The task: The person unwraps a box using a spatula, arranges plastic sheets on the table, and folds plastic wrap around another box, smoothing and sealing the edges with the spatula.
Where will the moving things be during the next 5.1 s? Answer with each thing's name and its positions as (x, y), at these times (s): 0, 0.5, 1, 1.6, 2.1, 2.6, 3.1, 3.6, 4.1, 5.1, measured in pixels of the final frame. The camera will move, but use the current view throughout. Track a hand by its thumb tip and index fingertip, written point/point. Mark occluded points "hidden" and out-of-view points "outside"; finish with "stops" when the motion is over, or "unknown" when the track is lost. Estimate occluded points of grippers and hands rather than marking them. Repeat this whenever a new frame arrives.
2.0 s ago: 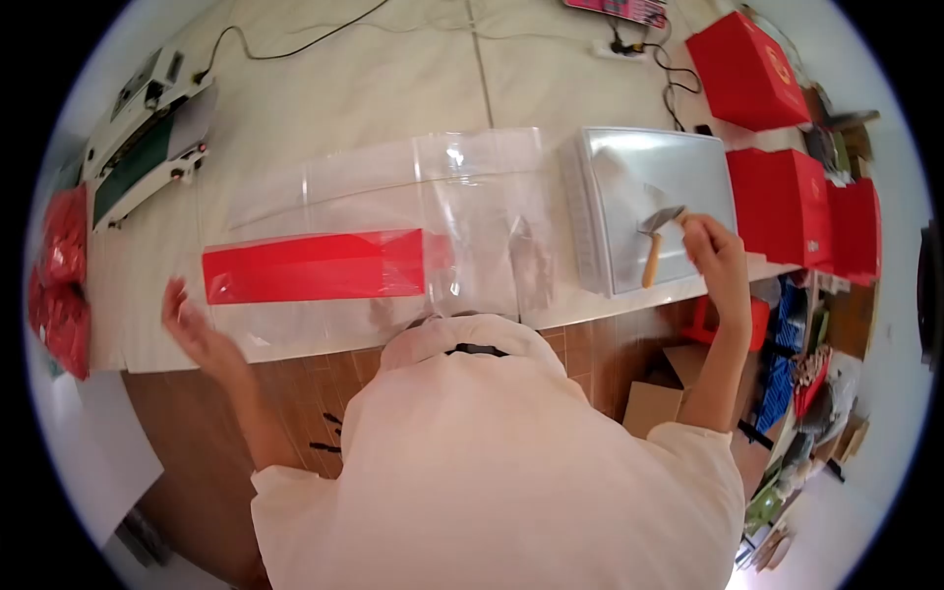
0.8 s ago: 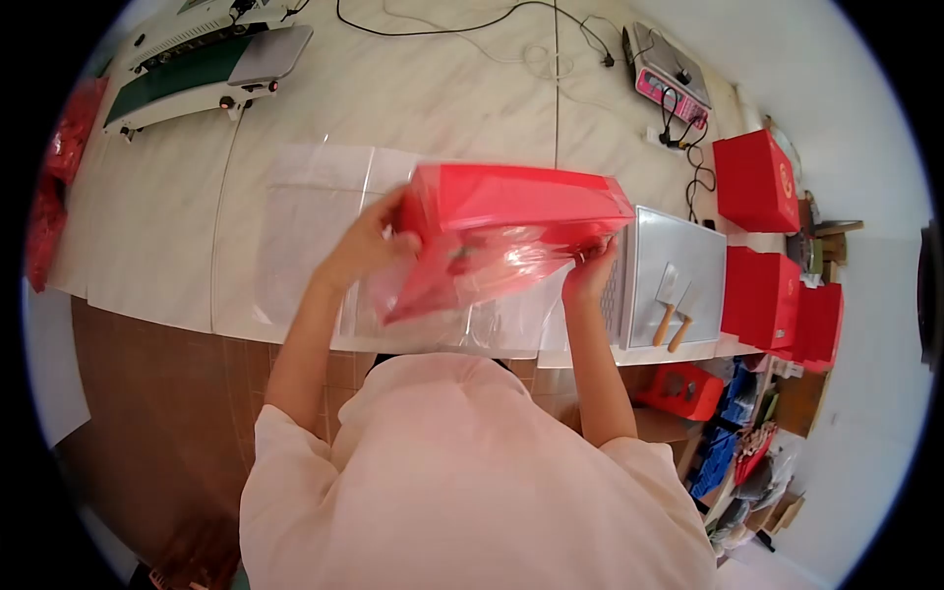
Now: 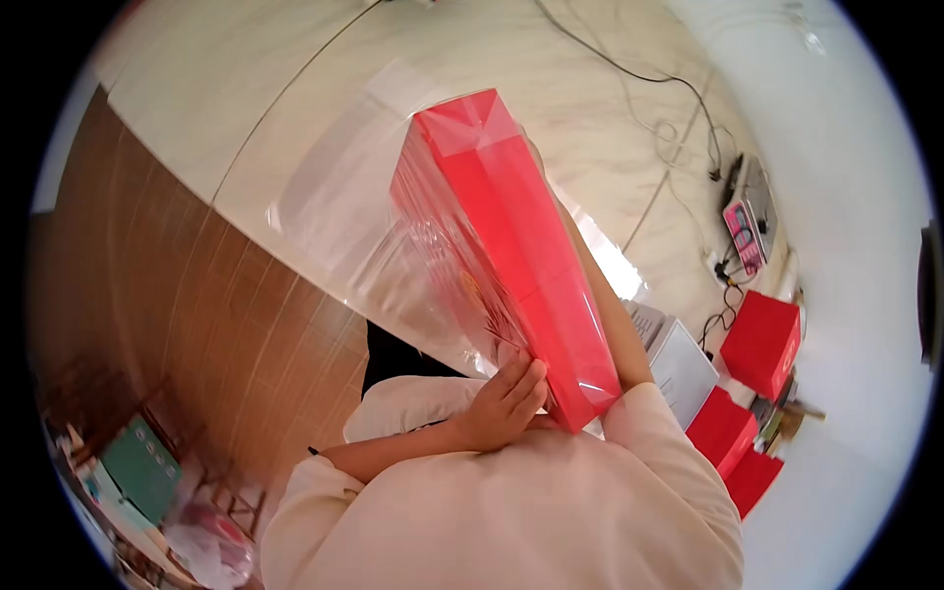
red box in clear plastic wrap: (501, 258) (481, 281) (482, 277) (497, 256) (519, 307) (515, 342) (546, 336) (594, 278) (500, 286) (634, 373)
metal spatula with wooden handle: (654, 414) (654, 414) (654, 414) (654, 414) (654, 414) (654, 414) (654, 414) (654, 414) (654, 414) (656, 392)
left hand: (556, 420)/(549, 378) (352, 285)/(323, 228) (355, 199)/(385, 184) (423, 216)/(416, 159) (458, 207)/(452, 205) (399, 379)/(371, 328) (428, 168)/(437, 182) (487, 251)/(486, 180) (416, 251)/(423, 226) (636, 407)/(618, 398)
right hand: (479, 131)/(455, 132) (566, 239)/(536, 216) (505, 351)/(533, 320) (515, 343)/(537, 318) (626, 313)/(600, 301) (583, 421)/(581, 387) (593, 442)/(593, 387) (583, 384)/(605, 341) (527, 348)/(541, 325) (646, 409)/(647, 408)

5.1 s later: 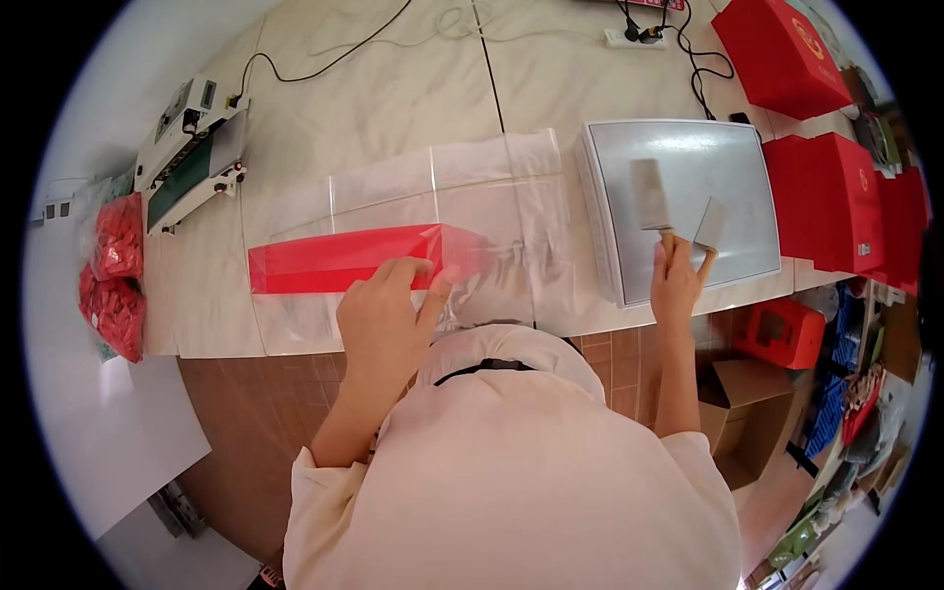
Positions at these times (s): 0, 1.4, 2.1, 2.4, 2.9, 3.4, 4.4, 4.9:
red box in clear plastic wrap: (361, 260) (339, 258) (338, 261) (336, 264) (336, 268) (334, 265) (321, 264) (330, 262)
metal spatula with wooden handle: (658, 218) (454, 242) (519, 221) (468, 220) (444, 259) (441, 269) (441, 268) (453, 265)
left hand: (445, 276)/(425, 280) (394, 265)/(396, 253) (392, 274)/(396, 257) (390, 279)/(394, 259) (419, 316)/(404, 286) (404, 306)/(398, 280) (400, 297)/(387, 293) (397, 281)/(384, 274)
right hand: (659, 247)/(667, 244) (508, 252)/(497, 229) (569, 237)/(567, 215) (520, 230)/(512, 209) (498, 272)/(491, 250) (490, 280)/(483, 258) (486, 276)/(481, 254) (502, 280)/(495, 260)

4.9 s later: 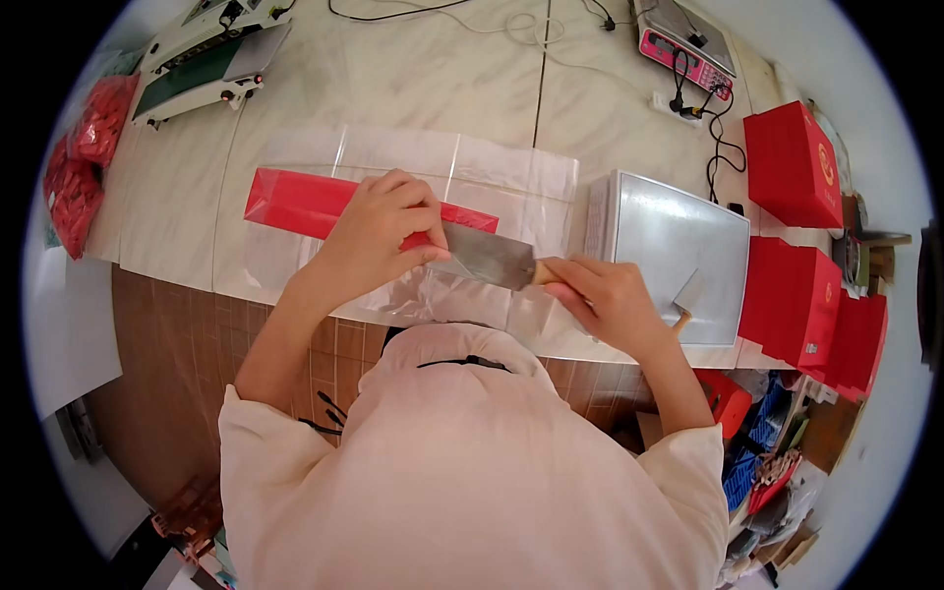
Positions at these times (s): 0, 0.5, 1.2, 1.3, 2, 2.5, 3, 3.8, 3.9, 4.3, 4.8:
red box in clear plastic wrap: (369, 214) (369, 218) (369, 217) (369, 217) (367, 216) (356, 211) (320, 220) (307, 215) (306, 216) (311, 222) (320, 226)
metal spatula with wooden handle: (509, 263) (509, 311) (476, 276) (480, 274) (521, 284) (380, 245) (308, 194) (322, 217) (318, 220) (267, 205) (274, 198)
left hand: (436, 259)/(428, 248) (445, 248)/(430, 240) (410, 180)/(401, 180) (403, 180)/(395, 179) (269, 150)/(280, 146) (228, 208)/(271, 177) (237, 209)/(277, 183) (238, 216)/(271, 186) (239, 218)/(272, 185) (261, 217)/(281, 194) (247, 212)/(275, 183)
right hand: (549, 290)/(549, 270) (557, 326)/(557, 307) (519, 305)/(525, 284) (523, 305)/(527, 284) (565, 322)/(570, 303) (422, 270)/(420, 244) (328, 206)/(332, 188) (345, 236)/(350, 216) (341, 238)/(344, 219) (278, 218)/(287, 204) (285, 219)/(295, 202)

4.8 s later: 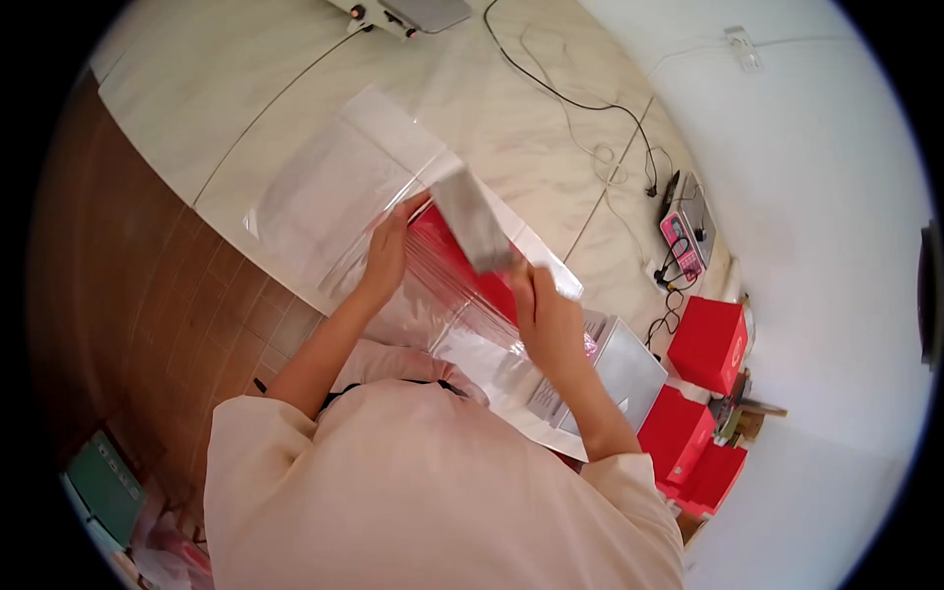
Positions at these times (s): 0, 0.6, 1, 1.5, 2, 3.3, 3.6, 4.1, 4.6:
red box in clear plastic wrap: (479, 280) (541, 297) (554, 307) (563, 314) (564, 320) (548, 279) (605, 231) (583, 262) (605, 281)
metal spatula with wooden handle: (484, 239) (465, 274) (529, 358) (557, 387) (522, 357) (584, 404) stops
left hand: (398, 201)/(432, 190) (431, 205)/(444, 181) (443, 210)/(454, 177) (444, 213)/(451, 174) (444, 216)/(448, 174) (357, 205)/(359, 194) (374, 227)/(374, 213) (486, 211)/(507, 236) (481, 203)/(504, 231)
right hand: (508, 281)/(520, 271) (496, 325)/(507, 332) (555, 391)/(560, 409) (579, 418)/(578, 430) (554, 403)/(559, 417) (525, 309)/(555, 251) (618, 262)/(653, 224) (651, 287)/(675, 269) (646, 364)/(673, 340)

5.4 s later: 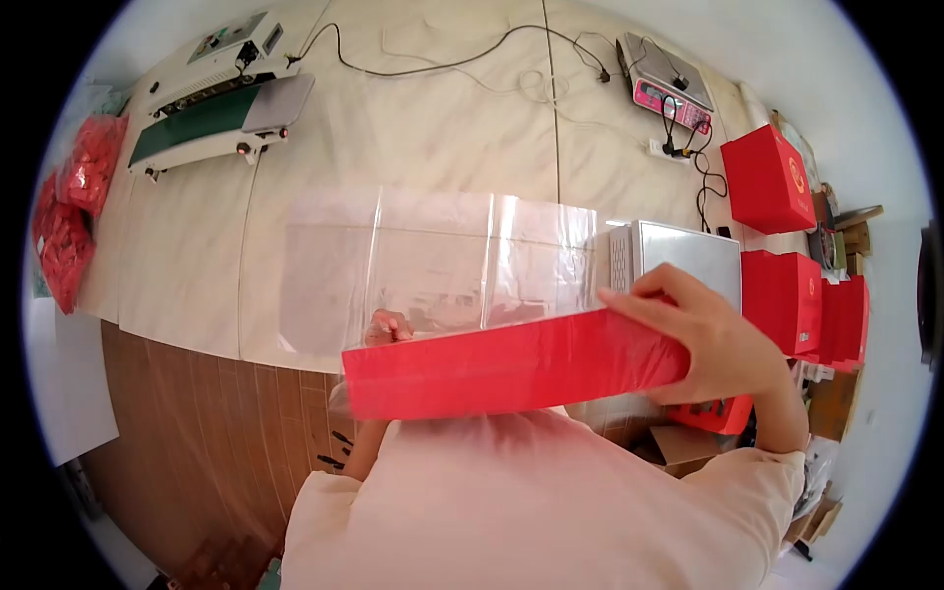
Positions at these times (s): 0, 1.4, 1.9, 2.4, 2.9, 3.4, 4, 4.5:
red box in clear plastic wrap: (509, 366) (459, 281) (471, 273) (461, 260) (473, 268) (473, 268) (473, 268) (475, 278)
left hand: (377, 321)/(395, 327) (346, 251)/(315, 241) (310, 252)/(304, 287) (311, 251)/(302, 277) (295, 223)/(286, 222) (448, 182)/(447, 161) (602, 257)/(609, 256) (606, 269)/(587, 272)
right hand: (651, 384)/(606, 297) (582, 285)/(610, 289) (626, 285)/(635, 311) (596, 267)/(612, 284) (708, 285)/(701, 313) (684, 354)/(679, 364) (691, 337)/(700, 346) (695, 339)/(703, 349)

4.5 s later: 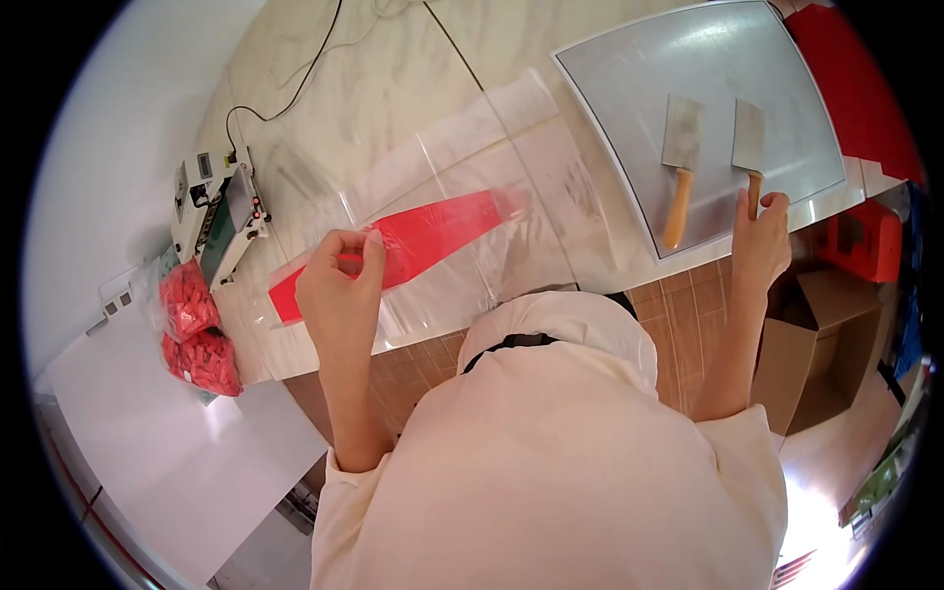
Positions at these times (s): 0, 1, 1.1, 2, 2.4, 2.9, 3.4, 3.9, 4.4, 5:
red box in clear plastic wrap: (395, 248) (390, 249) (390, 249) (376, 254) (381, 253) (385, 247) (379, 250) (372, 259) (369, 264) (366, 266)
metal spatula with wooden handle: (751, 167) (749, 168) (749, 168) (749, 168) (749, 168) (749, 168) (747, 168) (736, 134) (416, 250) (379, 269)
left hand: (378, 236)/(371, 247) (367, 264)/(354, 254) (367, 261)/(352, 252) (373, 257)/(374, 272) (362, 259)/(360, 263) (345, 256)/(350, 271) (346, 254)/(350, 267) (353, 256)/(352, 270) (352, 258)/(348, 274) (367, 307)/(343, 299)
right hand: (745, 192)/(768, 204) (750, 186)/(776, 185) (704, 181)/(725, 166) (418, 279)/(386, 247) (429, 279)/(398, 250) (765, 209)/(778, 214) (737, 198)/(762, 215) (766, 177)/(775, 171) (493, 243)/(483, 216) (456, 260)/(447, 243)

